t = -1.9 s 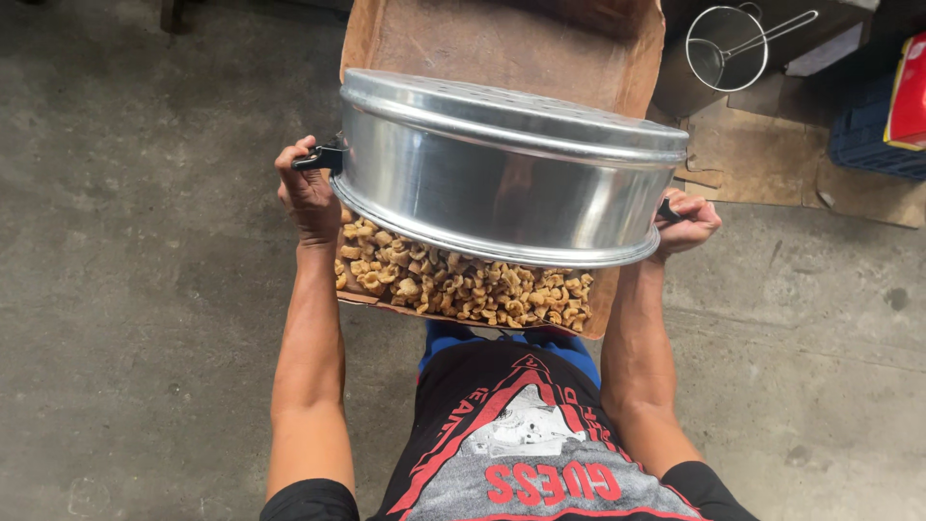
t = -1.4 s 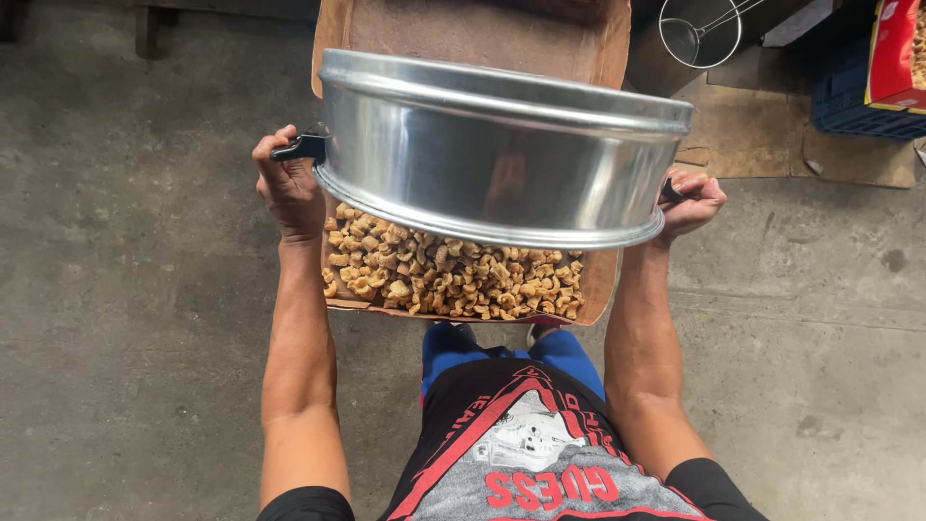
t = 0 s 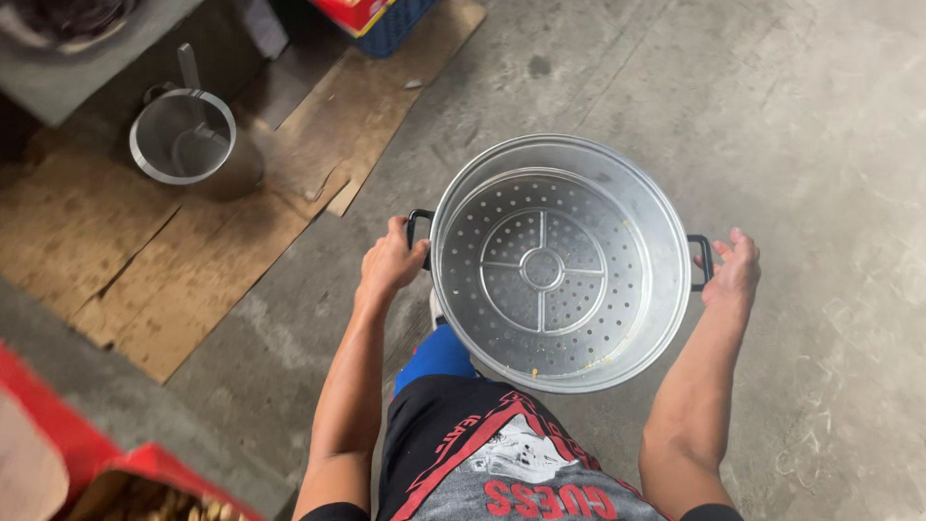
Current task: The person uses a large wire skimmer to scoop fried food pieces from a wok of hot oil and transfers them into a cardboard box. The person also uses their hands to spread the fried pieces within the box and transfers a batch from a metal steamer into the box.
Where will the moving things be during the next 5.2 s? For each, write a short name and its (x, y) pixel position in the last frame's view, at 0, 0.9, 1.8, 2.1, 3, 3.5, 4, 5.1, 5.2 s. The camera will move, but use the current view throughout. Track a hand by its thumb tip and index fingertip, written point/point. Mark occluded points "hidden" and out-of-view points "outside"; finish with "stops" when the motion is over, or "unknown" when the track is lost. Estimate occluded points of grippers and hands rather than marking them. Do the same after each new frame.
perforated metal steamer pot: (557, 263) (702, 28) outside outside outside outside outside stops
left hand: (426, 245)/(400, 222) (587, 4)/outside outside outside outside outside outside outside/(568, 2) outside/(567, 6)
right hand: (739, 235)/(738, 236) (857, 14)/(850, 29) outside outside outside outside outside outside outside

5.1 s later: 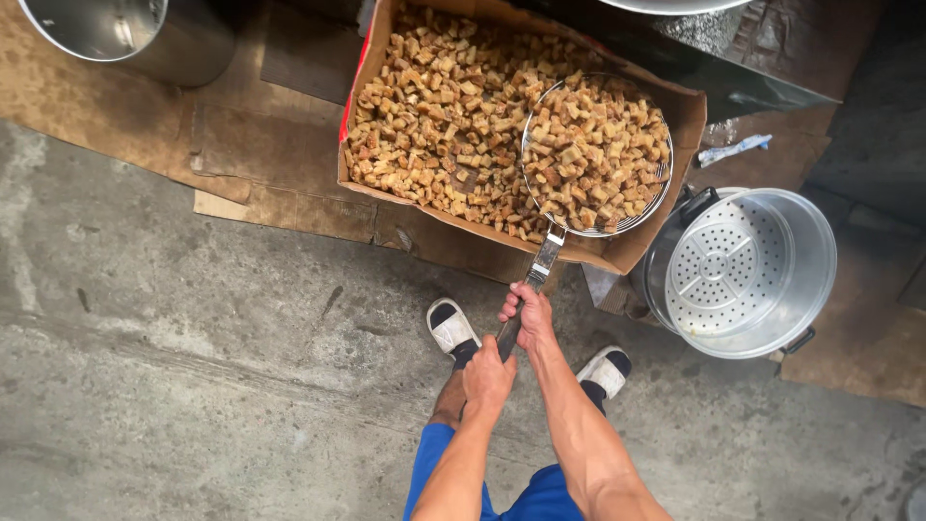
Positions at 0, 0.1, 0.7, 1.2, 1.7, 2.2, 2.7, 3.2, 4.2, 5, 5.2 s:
large long-handled wire skimmer: (576, 195) (579, 196) (650, 148) outside outside outside outside outside outside outside outside
heap of golden fried food pieces: (596, 152) (602, 154) (691, 97) outside outside outside outside outside hidden hidden hidden
handful of fried food pieces: hidden hidden hidden hidden hidden hidden hidden hidden hidden (507, 59) outside
left hand: (512, 358)/(494, 348) (505, 357)/(486, 349) (502, 351)/(484, 333) (567, 217)/(547, 205) (562, 139)/(552, 142) (589, 144)/(584, 153) (597, 131)/(596, 141) (423, 150)/(406, 145) (390, 74)/(379, 68) (379, 62)/(367, 66) (385, 4)/(371, 12)
right hand: (515, 288)/(517, 288) (509, 289)/(513, 289) (528, 263)/(533, 263) (599, 125)/(599, 128) (590, 57)/(592, 59) (621, 55)/(632, 69) (618, 25)/(637, 31) (421, 58)/(428, 63) (466, 67)/(510, 65) (523, 36)/(526, 43) outside

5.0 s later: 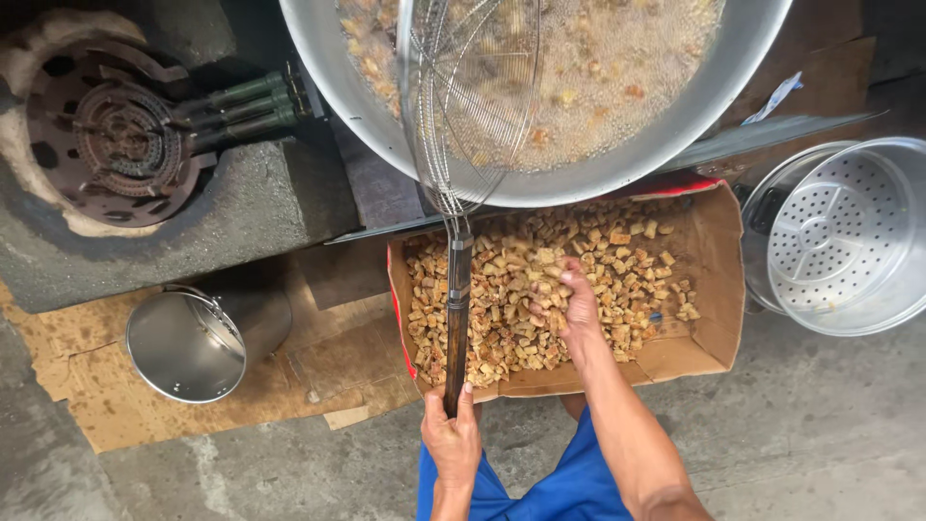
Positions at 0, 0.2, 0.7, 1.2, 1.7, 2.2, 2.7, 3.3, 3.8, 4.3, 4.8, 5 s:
large long-handled wire skimmer: (459, 130) (462, 103) (433, 16) (429, 54) (409, 93) (422, 109) (450, 114) (419, 29) (424, 89) (425, 121) (450, 130) (465, 127)
handful of fried food pieces: (550, 289) (541, 194) hidden hidden hidden hidden hidden hidden hidden hidden hidden hidden
handful of fried food pieces: hidden hidden hidden hidden hidden (505, 305) (513, 220) hidden hidden hidden hidden hidden
handful of fried food pieces: hidden hidden hidden hidden hidden hidden hidden hidden hidden hidden (527, 327) (531, 300)
left hand: (467, 388)/(459, 392) (457, 371)/(448, 376) (442, 272)/(427, 277) (439, 288)/(428, 296) (423, 353)/(412, 359) (421, 381)/(411, 390) (437, 381)/(425, 390) (414, 290)/(401, 298) (423, 348)/(410, 359) (435, 403)/(424, 415) (442, 414)/(434, 425) (446, 409)/(435, 420)
right hand: (554, 268)/(555, 258) (570, 161)/(544, 151) (647, 229)/(645, 221) (566, 221)/(611, 207) (487, 326)/(501, 276) (493, 317)/(506, 290) (547, 177)/(525, 196) (453, 343)/(465, 327) (457, 329)/(453, 277) (478, 325)/(496, 276) (519, 324)/(519, 306) (537, 294)/(536, 275)

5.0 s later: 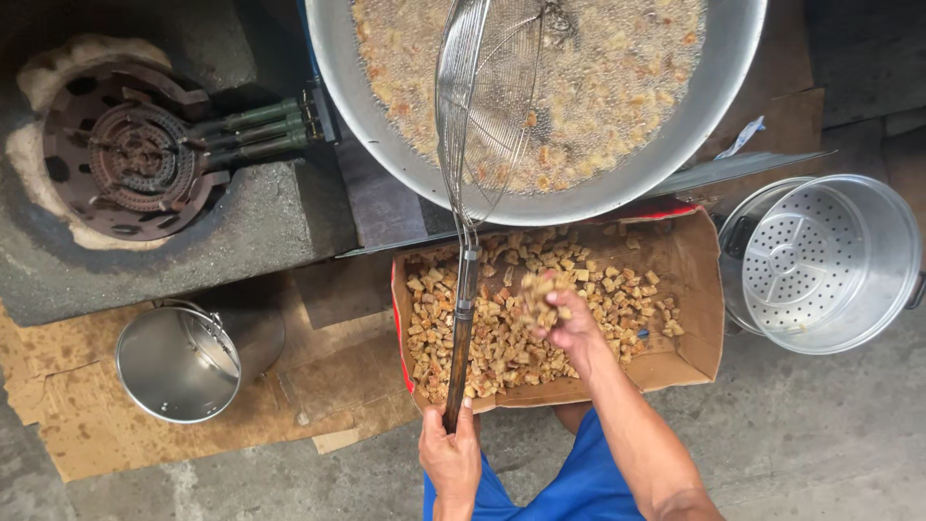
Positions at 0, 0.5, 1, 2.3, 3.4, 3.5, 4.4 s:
large long-handled wire skimmer: (482, 142) (468, 53) (455, 87) (472, 143) (481, 48) (477, 55) (476, 113)
handful of fried food pieces: (540, 301) (543, 19) hidden hidden hidden hidden hidden
left hand: (464, 402)/(454, 413) (449, 287)/(436, 295) (446, 314)/(433, 324) (455, 387)/(445, 395) (443, 283)/(429, 293) (443, 293)/(428, 301) (443, 378)/(430, 388)
right hand: (546, 295)/(544, 278) (620, 136)/(594, 112) (550, 317)/(601, 299) (514, 323)/(542, 306) (600, 257)/(640, 252) (559, 248)/(611, 238) (476, 335)/(496, 288)

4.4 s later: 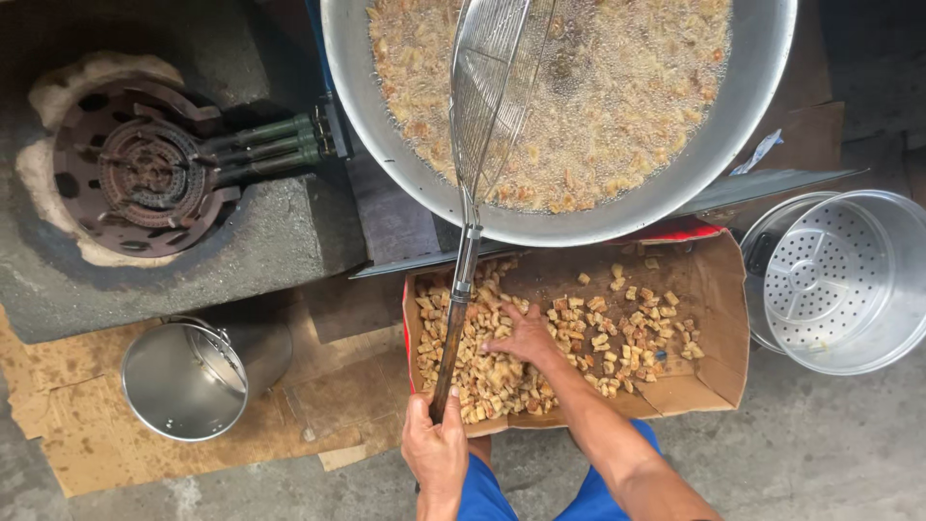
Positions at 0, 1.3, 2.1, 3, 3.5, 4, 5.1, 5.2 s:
large long-handled wire skimmer: (488, 127) (499, 60) (482, 132) (488, 147) (508, 68) (501, 46) (490, 125) (496, 125)
handful of fried food pieces: hidden hidden hidden (534, 318) (562, 36) hidden hidden hidden
left hand: (453, 392)/(440, 401) (449, 299)/(433, 304) (457, 401)/(445, 411) (460, 410)/(450, 422) (451, 298)/(434, 302) (444, 314)/(432, 326) (447, 406)/(435, 414) (445, 407)/(432, 415)
right hand: (485, 347)/(504, 300) (521, 337)/(565, 297) (479, 376)/(491, 317) (530, 314)/(536, 294) (645, 48)/(633, 34) (446, 320)/(443, 283) (502, 340)/(503, 326) (526, 329)/(523, 317)

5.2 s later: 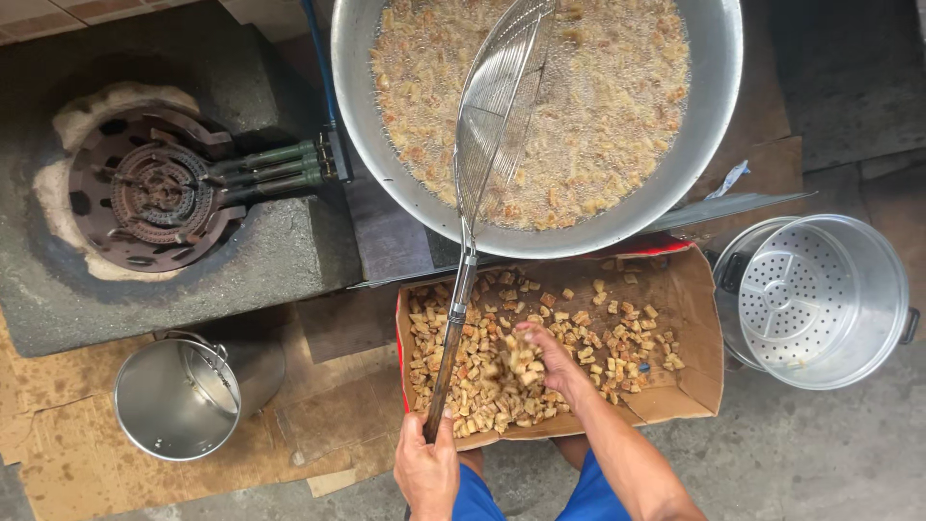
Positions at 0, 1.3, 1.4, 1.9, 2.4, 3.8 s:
large long-handled wire skimmer: (492, 148) (495, 106) (486, 111) (475, 129) (505, 135) (475, 111)
handful of fried food pieces: hidden hidden hidden (509, 359) (552, 285) hidden
left hand: (447, 413)/(433, 423) (446, 341)/(433, 352) (442, 349)/(428, 358) (439, 375)/(428, 385) (452, 386)/(439, 397) (433, 362)/(422, 372)
right hand: (522, 341)/(519, 331) (488, 362)/(527, 325) (483, 373)/(510, 327) (496, 375)/(507, 339) (565, 263)/(561, 252) (482, 402)/(478, 352)

